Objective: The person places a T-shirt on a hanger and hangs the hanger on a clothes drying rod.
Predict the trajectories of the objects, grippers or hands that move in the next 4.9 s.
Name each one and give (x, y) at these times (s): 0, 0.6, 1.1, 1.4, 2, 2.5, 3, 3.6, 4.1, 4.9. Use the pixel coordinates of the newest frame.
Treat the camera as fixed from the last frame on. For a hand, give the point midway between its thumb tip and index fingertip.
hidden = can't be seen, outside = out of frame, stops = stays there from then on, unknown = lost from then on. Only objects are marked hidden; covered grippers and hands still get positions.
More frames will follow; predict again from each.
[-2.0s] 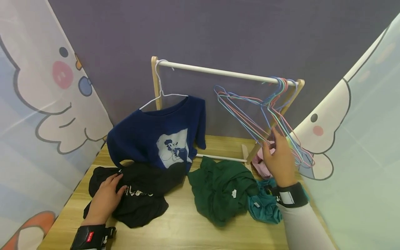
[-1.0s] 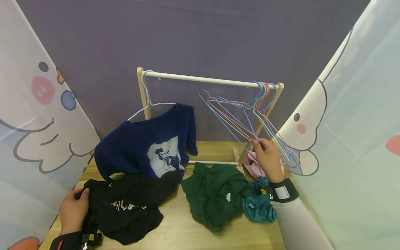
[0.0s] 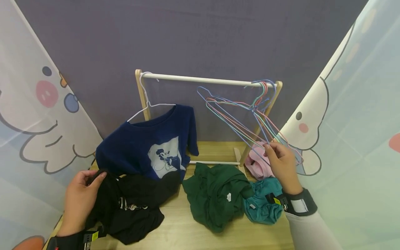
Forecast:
black T-shirt with gold print: (129, 206) (143, 194) (163, 177) (163, 194) (158, 200) (157, 201) (158, 202) (158, 206) (159, 212) (161, 209)
blue wire hanger: (244, 122) (236, 153) (229, 164) (223, 173) (213, 181) (209, 183) (209, 182) (197, 185) (185, 190) (182, 180)
left hand: (93, 175) (132, 148) (168, 122) (161, 149) (150, 166) (146, 165) (153, 173) (165, 181) (183, 191) (177, 182)
right hand: (268, 148) (260, 182) (256, 190) (254, 197) (246, 202) (244, 204) (242, 200) (230, 200) (213, 204) (219, 187)

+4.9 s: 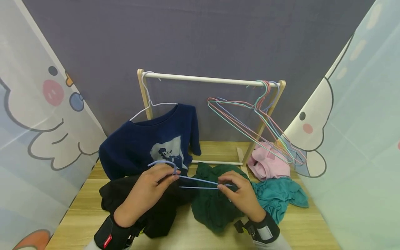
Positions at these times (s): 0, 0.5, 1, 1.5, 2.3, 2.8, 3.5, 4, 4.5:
black T-shirt with gold print: (159, 207) (157, 205) (158, 204) (157, 205) (171, 199) (179, 201) (179, 210) (178, 217) (181, 216)
blue wire hanger: (181, 179) (178, 172) (174, 174) (165, 172) (165, 166) (169, 171) (175, 176) (183, 180) (183, 178)
left hand: (176, 181) (165, 175) (161, 179) (154, 173) (147, 171) (155, 179) (165, 186) (181, 184) (184, 185)
right hand: (219, 187) (207, 183) (183, 194) (194, 193) (234, 162) (243, 161) (219, 172) (195, 182) (190, 187)

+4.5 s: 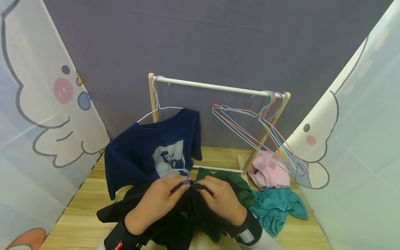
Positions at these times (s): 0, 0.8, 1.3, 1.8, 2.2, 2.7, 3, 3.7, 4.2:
black T-shirt with gold print: (184, 219) (184, 216) (185, 215) (187, 215) (185, 214) (176, 202) (176, 199) (175, 212) (178, 215)
blue wire hanger: (188, 181) (196, 181) (198, 180) (195, 183) (190, 177) (170, 161) (162, 153) (183, 177) (185, 187)
left hand: (189, 188) (171, 187) (167, 189) (170, 190) (164, 181) (139, 166) (130, 161) (156, 180) (159, 184)
right hand: (194, 191) (208, 182) (212, 183) (210, 186) (214, 182) (233, 171) (245, 167) (224, 192) (223, 215)

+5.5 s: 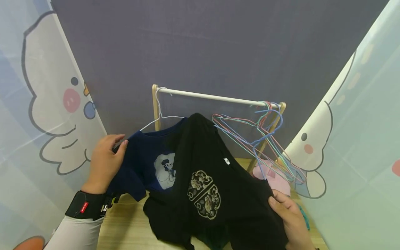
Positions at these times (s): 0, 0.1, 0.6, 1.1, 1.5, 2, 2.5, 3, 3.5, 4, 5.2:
black T-shirt with gold print: (205, 197) (207, 195) (196, 203) (192, 186) (185, 176) (178, 185) (174, 180) (175, 181) (178, 177) (178, 177) (174, 170)
blue wire hanger: (237, 155) (241, 152) (214, 162) (210, 135) (199, 114) (185, 114) (180, 121) stops
mint green wire hanger: (254, 140) (254, 140) (254, 140) (254, 140) (254, 140) (254, 140) (254, 140) (254, 140) (254, 140) (254, 140) (249, 134)
navy printed T-shirt on white hanger: (150, 160) (151, 160) (157, 159) (149, 162) (144, 164) (145, 165) (145, 163) (146, 163) (151, 148) stops
left hand: (121, 140) (121, 140) (124, 148) (126, 151) (127, 152) (128, 152) (128, 152) (128, 152) (156, 156) (170, 160) (153, 160)

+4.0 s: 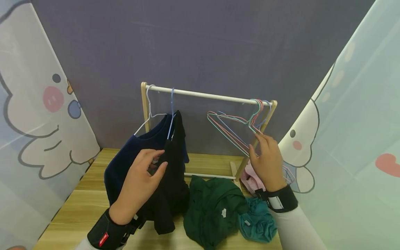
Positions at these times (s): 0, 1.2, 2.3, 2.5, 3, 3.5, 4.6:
black T-shirt with gold print: (170, 179) (167, 170) (170, 165) (171, 165) (170, 156) stops
mint green wire hanger: (246, 138) (241, 132) (242, 170) (243, 173) stops
left hand: (162, 160) (143, 161) (137, 158) (137, 158) (170, 174) (210, 224) (212, 231)
right hand: (254, 141) (259, 151) (265, 200) (265, 204) stops

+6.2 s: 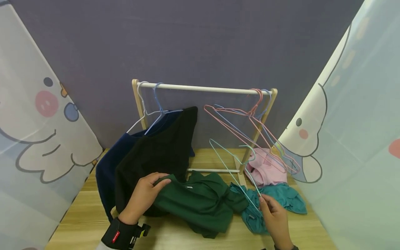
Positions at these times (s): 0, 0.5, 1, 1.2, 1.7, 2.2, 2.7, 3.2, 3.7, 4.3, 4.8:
mint green wire hanger: (238, 170) (232, 174) (222, 190) (224, 194) (225, 197) (231, 197) (229, 198) (219, 194) (208, 196) (198, 202) (195, 198)
dark green T-shirt: (200, 201) (198, 200) (197, 200) (198, 201) (198, 202) (198, 202) (199, 203) (200, 204) (196, 206) stops
left hand: (167, 182) (161, 175) (159, 175) (160, 176) (162, 180) (163, 186) (168, 192) (174, 191) (183, 194) (196, 203) (191, 199)
right hand: (263, 202) (264, 202) (262, 211) (264, 213) (268, 217) (273, 215) (268, 212) (258, 205) (246, 208) (231, 212) (243, 194)

